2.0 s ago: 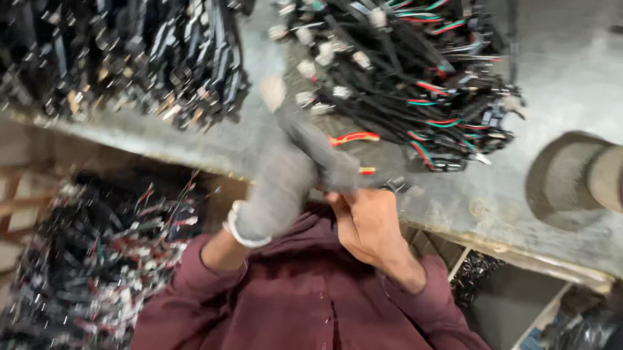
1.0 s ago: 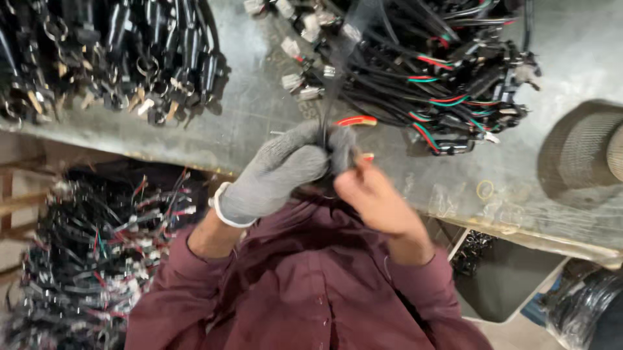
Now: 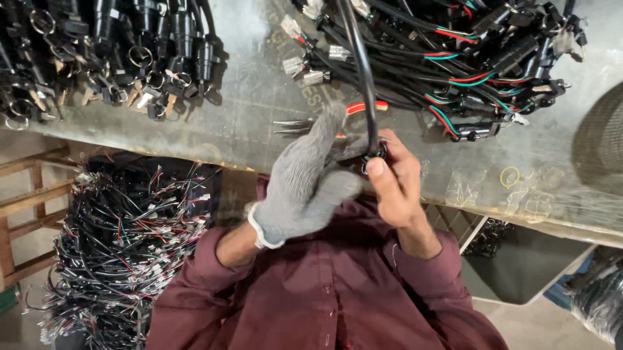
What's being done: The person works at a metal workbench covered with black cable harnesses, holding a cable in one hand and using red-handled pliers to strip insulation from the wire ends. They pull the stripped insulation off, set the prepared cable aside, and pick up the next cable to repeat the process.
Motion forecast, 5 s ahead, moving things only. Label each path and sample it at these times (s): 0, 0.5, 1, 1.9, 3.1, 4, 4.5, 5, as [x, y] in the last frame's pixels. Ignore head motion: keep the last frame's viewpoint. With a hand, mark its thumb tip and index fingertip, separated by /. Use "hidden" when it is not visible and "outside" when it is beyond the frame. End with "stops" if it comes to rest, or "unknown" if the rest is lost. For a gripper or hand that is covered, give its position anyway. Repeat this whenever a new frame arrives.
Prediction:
red and yellow pliers: [349, 119] [349, 119] [349, 119] [373, 163] [366, 168] [370, 173] [355, 125] [355, 125]
black cable with key switch: [371, 112] [324, 134] [346, 117] [369, 141] [371, 136] [376, 160] hidden hidden
bunch of black cable harnesses: [443, 53] [443, 53] [443, 53] [443, 53] [443, 53] [443, 53] [443, 53] [426, 44]
left hand: [357, 183]/[337, 112] [351, 189]/[366, 152] [346, 167]/[353, 157] [355, 199]/[345, 127] [339, 192]/[326, 145] [334, 212]/[344, 150] [195, 85]/[130, 29] [329, 144]/[319, 95]
right hand: [369, 161]/[359, 143] [355, 182]/[330, 153] [349, 169]/[339, 148] [357, 166]/[355, 135] [355, 172]/[375, 159] [338, 175]/[351, 153] [398, 65]/[427, 28] [481, 42]/[486, 34]

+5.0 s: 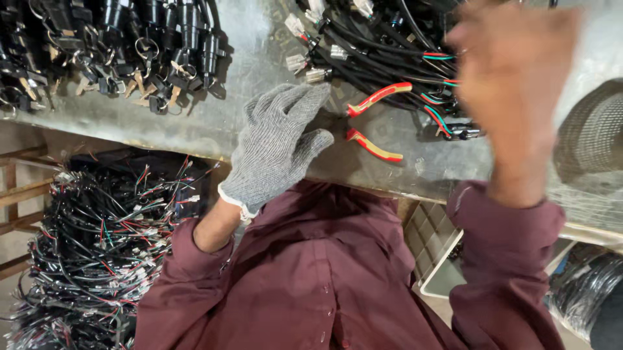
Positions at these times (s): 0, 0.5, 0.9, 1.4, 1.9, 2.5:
red and yellow pliers: [356, 123] [356, 123] [356, 123] [356, 123] [365, 128] [364, 154]
bunch of black cable harnesses: [428, 44] [424, 42] [418, 53] [419, 56] [427, 44] [422, 82]
left hand: [329, 140]/[322, 91] [321, 138]/[315, 101] [325, 139]/[322, 102] [325, 137]/[322, 100] [349, 152]/[360, 111] [336, 158]/[369, 134]
right hand: [474, 48]/[478, 39] [448, 26]/[463, 13] [404, 76]/[427, 45] [418, 88]/[440, 60] [419, 65]/[441, 52] [364, 116]/[394, 93]

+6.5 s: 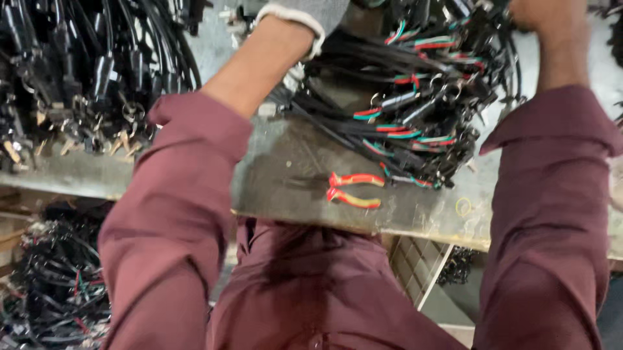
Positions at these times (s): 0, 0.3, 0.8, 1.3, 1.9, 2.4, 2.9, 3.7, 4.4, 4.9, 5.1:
black cable with key switch: hidden hidden hidden [573, 83] [516, 144] [433, 232] [294, 292] [374, 314] [293, 179] [273, 220] [280, 206]

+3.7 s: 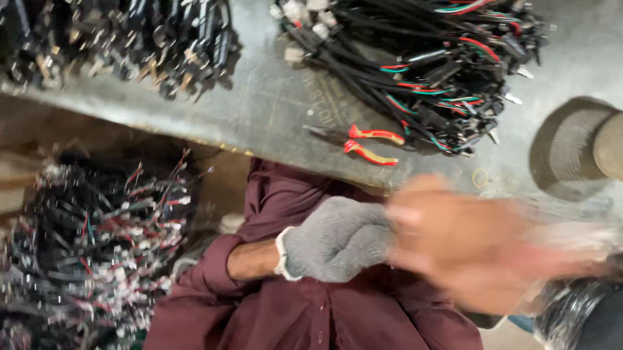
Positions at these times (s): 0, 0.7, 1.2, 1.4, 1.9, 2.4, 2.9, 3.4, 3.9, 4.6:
red and yellow pliers: [355, 141] [355, 141] [355, 141] [355, 141] [355, 141] [355, 141] [355, 141] [355, 141] [397, 142] [345, 160]
black cable with key switch: [391, 233] [313, 127] [290, 159] [299, 147] [306, 138] [317, 125] [298, 215] [322, 121] [337, 126] [341, 144]
left hand: [376, 263]/[384, 244] [324, 152]/[329, 131] [331, 168]/[304, 101] [331, 170]/[319, 117] [331, 165]/[317, 116] [340, 174]/[340, 148] [332, 227]/[346, 198] [322, 153]/[330, 125] [318, 166]/[325, 144] [308, 181]/[308, 127]
right hand: [524, 289]/[434, 236] [336, 171]/[340, 151] [337, 168]/[337, 146] [336, 170]/[337, 146] [339, 172]/[344, 148] [347, 168]/[332, 164] [344, 220]/[311, 203] [332, 171]/[353, 138] [359, 161]/[367, 149] [319, 159]/[341, 149]

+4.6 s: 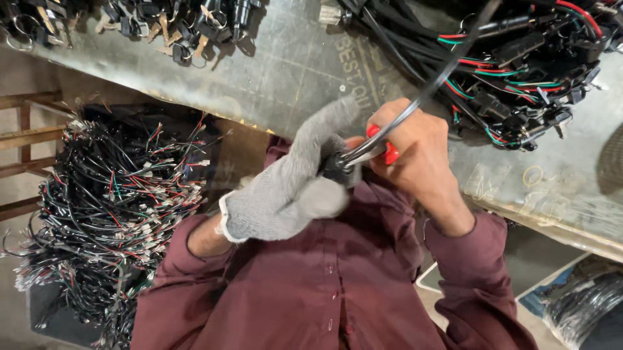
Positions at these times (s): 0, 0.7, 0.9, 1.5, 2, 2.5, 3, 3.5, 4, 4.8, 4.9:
red and yellow pliers: [380, 146] [382, 160] [379, 160] [375, 136] [372, 112] [381, 113] stops
black cable with key switch: [382, 134] [388, 131] [389, 121] [395, 157] hidden hidden hidden hidden hidden hidden hidden
black cable with key switch: hidden hidden hidden hidden hidden hidden [440, 148] [322, 154] [375, 228] [361, 127] [361, 147]
left hand: [338, 176]/[344, 109] [344, 168]/[341, 120] [335, 163]/[341, 122] [351, 204]/[371, 143] [172, 41]/outside [374, 130]/[377, 78] [398, 175]/[409, 152] [295, 129]/[322, 127] [387, 258]/[389, 218] [361, 181]/[386, 167] [378, 179]/[389, 151]
right hand: [350, 141]/[377, 133] [374, 163]/[389, 147] [370, 158]/[385, 148] [341, 150]/[366, 138] [367, 114]/[403, 72] [598, 42]/[590, 41] [449, 143]/[431, 137] [335, 196]/[335, 189] [462, 252]/[417, 217] [387, 178]/[395, 154] [380, 185]/[390, 159]

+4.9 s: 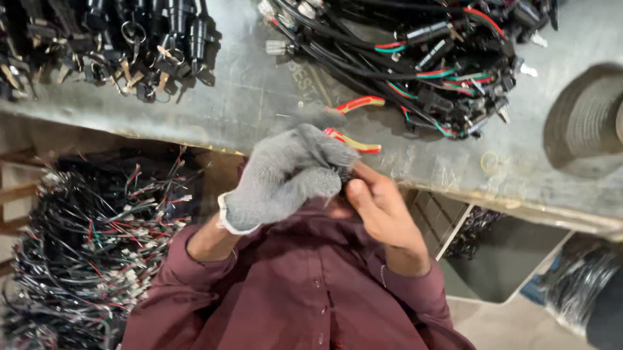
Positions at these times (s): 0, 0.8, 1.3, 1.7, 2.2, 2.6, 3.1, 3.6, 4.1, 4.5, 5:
red and yellow pliers: [339, 121] [339, 121] [339, 121] [339, 121] [343, 120] [347, 120] [349, 137] [348, 142] [350, 152] [340, 147] [341, 145]
black cable with key switch: [326, 156] [310, 130] [330, 125] [310, 182] [339, 85] [325, 77] [358, 111] [349, 103] [363, 111] [353, 103] [323, 146]
left hand: [339, 179]/[345, 152] [345, 176]/[337, 129] [360, 172]/[370, 137] [335, 202]/[350, 178] [341, 129]/[346, 99] [301, 125]/[310, 99] [309, 143]/[308, 101] [331, 159]/[315, 87] [303, 162]/[317, 110] [322, 170]/[319, 108] [317, 174]/[319, 110]
right hand: [353, 191]/[359, 165] [353, 175]/[356, 145] [360, 170]/[349, 154] [355, 199]/[325, 152] [352, 144]/[367, 115] [338, 136]/[359, 111] [335, 134]/[348, 123] [339, 142]/[342, 121] [337, 159]/[354, 139] [320, 146]/[340, 133] [327, 152]/[341, 135]

